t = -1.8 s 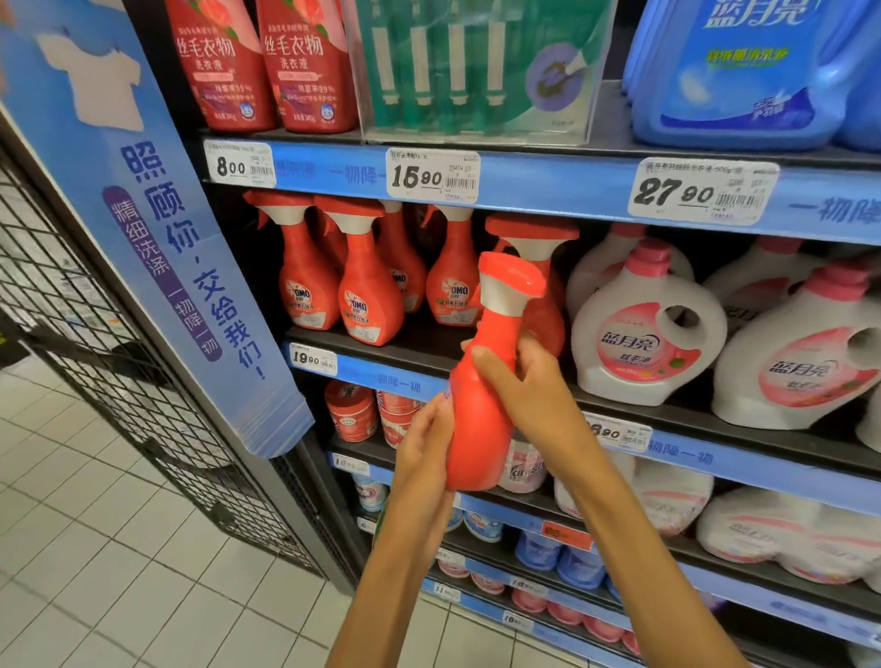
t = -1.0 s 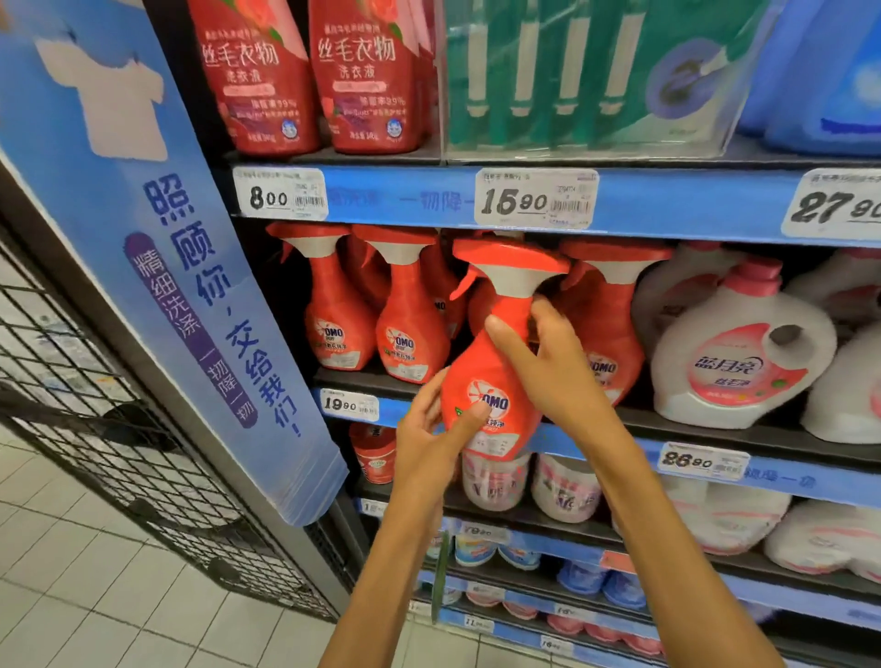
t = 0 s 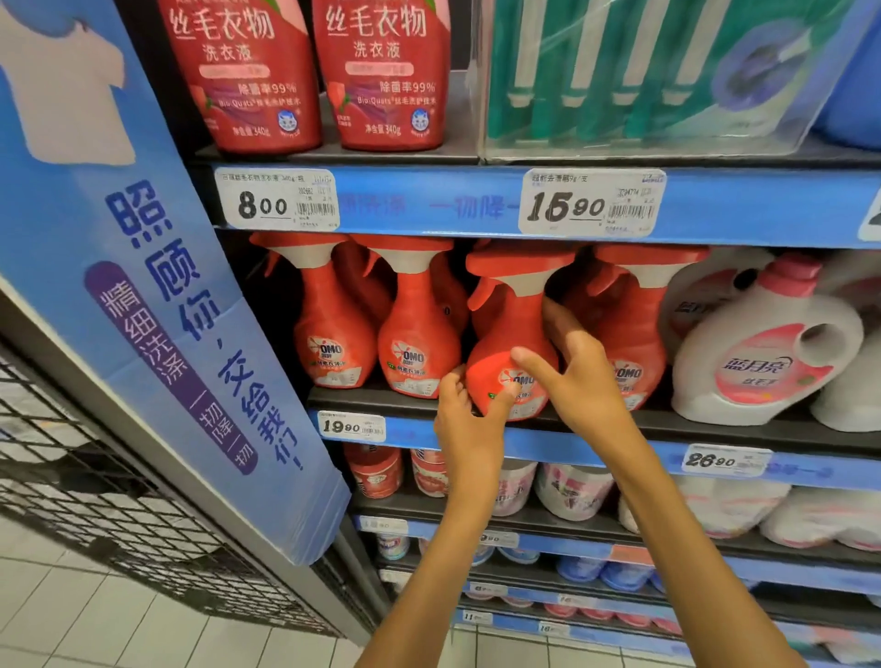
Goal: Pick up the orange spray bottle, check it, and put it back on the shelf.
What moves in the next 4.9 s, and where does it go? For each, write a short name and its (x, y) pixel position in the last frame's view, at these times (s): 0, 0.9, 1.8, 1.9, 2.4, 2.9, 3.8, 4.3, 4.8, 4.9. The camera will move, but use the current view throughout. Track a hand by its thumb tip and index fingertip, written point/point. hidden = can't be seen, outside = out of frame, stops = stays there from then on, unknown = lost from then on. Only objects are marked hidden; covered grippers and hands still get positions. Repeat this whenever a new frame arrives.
orange OMO spray bottle: (516, 344) (532, 325) stops
orange OMO spray bottle: (417, 326) (415, 325) (422, 415) (424, 406) (435, 404) (450, 439) (444, 445) (462, 410) (466, 425) (459, 407)
left hand: (514, 385)/(475, 365) (410, 396)/(382, 362) (383, 410)/(427, 407) (394, 418)/(414, 395) (376, 425)/(421, 410) (409, 437)/(440, 423) (456, 486)/(441, 445) (472, 468)/(430, 403) (427, 436)/(466, 418) (435, 434)/(449, 406)
right hand: (512, 348)/(531, 296) (391, 337)/(445, 288) (403, 327)/(397, 333) (409, 318)/(402, 328) (438, 314)/(418, 308) (433, 330)/(423, 337) (425, 324)/(415, 339) (450, 362)/(451, 320) (459, 323)/(449, 309) (449, 317)/(445, 317)

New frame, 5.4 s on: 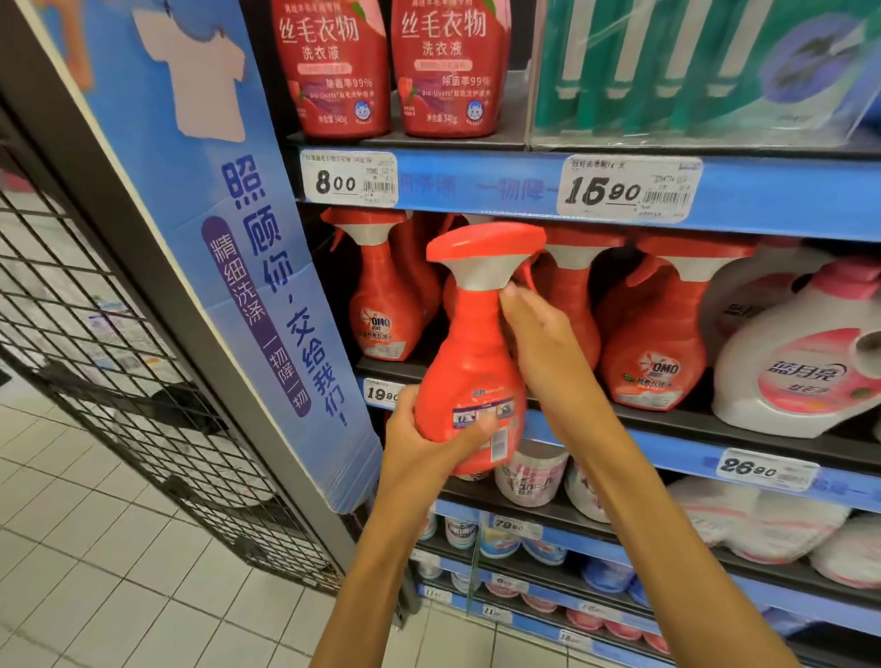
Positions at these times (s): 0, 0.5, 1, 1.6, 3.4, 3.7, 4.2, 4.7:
orange OMO spray bottle: (474, 366) (511, 356) (482, 347) (449, 301) (466, 318) stops
orange OMO spray bottle: (383, 293) (383, 293) (383, 293) (383, 293) (397, 329) (422, 355) (452, 394) (446, 377)
left hand: (498, 427)/(463, 388) (482, 404)/(484, 372) (495, 406)/(447, 350) (471, 359)/(441, 337) (410, 375)/(368, 362) (410, 372)/(397, 369) (411, 403)/(433, 388) (404, 401)/(425, 390)
right hand: (499, 284)/(478, 314) (526, 282)/(484, 300) (480, 285)/(474, 296) (445, 276)/(455, 259) (387, 305)/(397, 284) (424, 321)/(419, 309) (433, 295)/(433, 306) (441, 300)/(427, 300)

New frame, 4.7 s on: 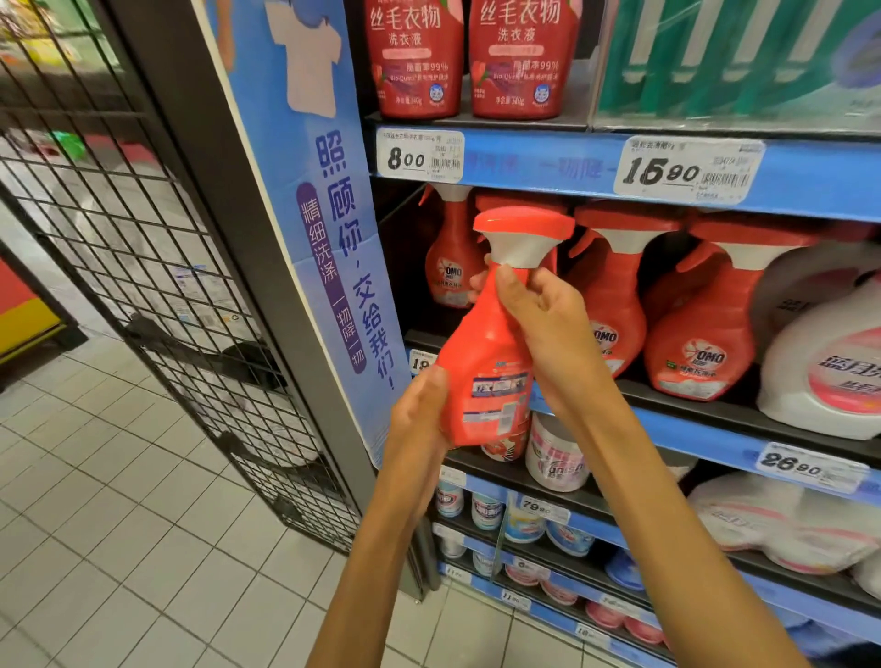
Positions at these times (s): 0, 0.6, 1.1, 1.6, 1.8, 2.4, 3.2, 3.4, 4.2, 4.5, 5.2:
orange OMO spray bottle: (493, 344) (489, 352) (492, 366) (474, 380) (487, 372) (481, 356) (486, 350) (504, 345) (481, 327) (453, 303) (436, 285)
left hand: (455, 359)/(472, 357) (451, 367)/(477, 360) (453, 365)/(483, 361) (436, 365)/(484, 370) (481, 382)/(495, 379) (505, 416)/(481, 344) (501, 385)/(479, 358) (493, 383)/(484, 360) (470, 356)/(458, 341) (460, 337)/(420, 317) (462, 321)/(400, 292)
right hand: (495, 270)/(481, 271) (498, 266)/(471, 284) (480, 275)/(476, 291) (467, 313)/(455, 331) (468, 291)/(449, 310) (468, 356)/(462, 315) (465, 307)/(470, 296) (496, 278)/(488, 282) (466, 277)/(467, 274) (443, 264)/(456, 254) (423, 262)/(444, 240)

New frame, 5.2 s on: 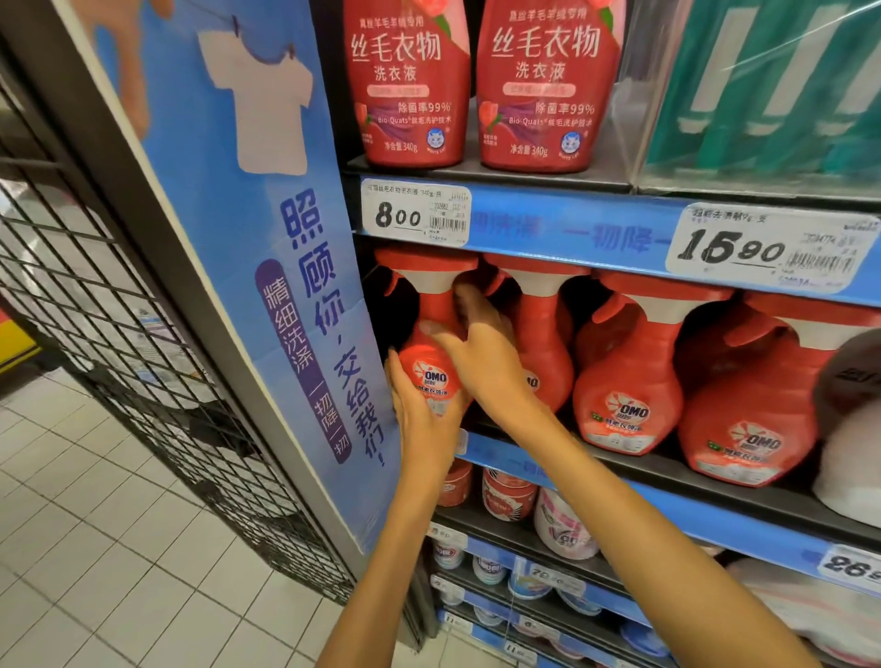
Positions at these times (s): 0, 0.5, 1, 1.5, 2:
left hand: (465, 384)/(393, 348) (472, 367)/(397, 333) (470, 353)/(411, 313) (472, 362)/(414, 328) (552, 366)/(514, 370)
right hand: (420, 320)/(443, 292) (524, 351)/(520, 331) (520, 356)/(559, 310) (524, 375)/(558, 345) (622, 387)/(662, 370)

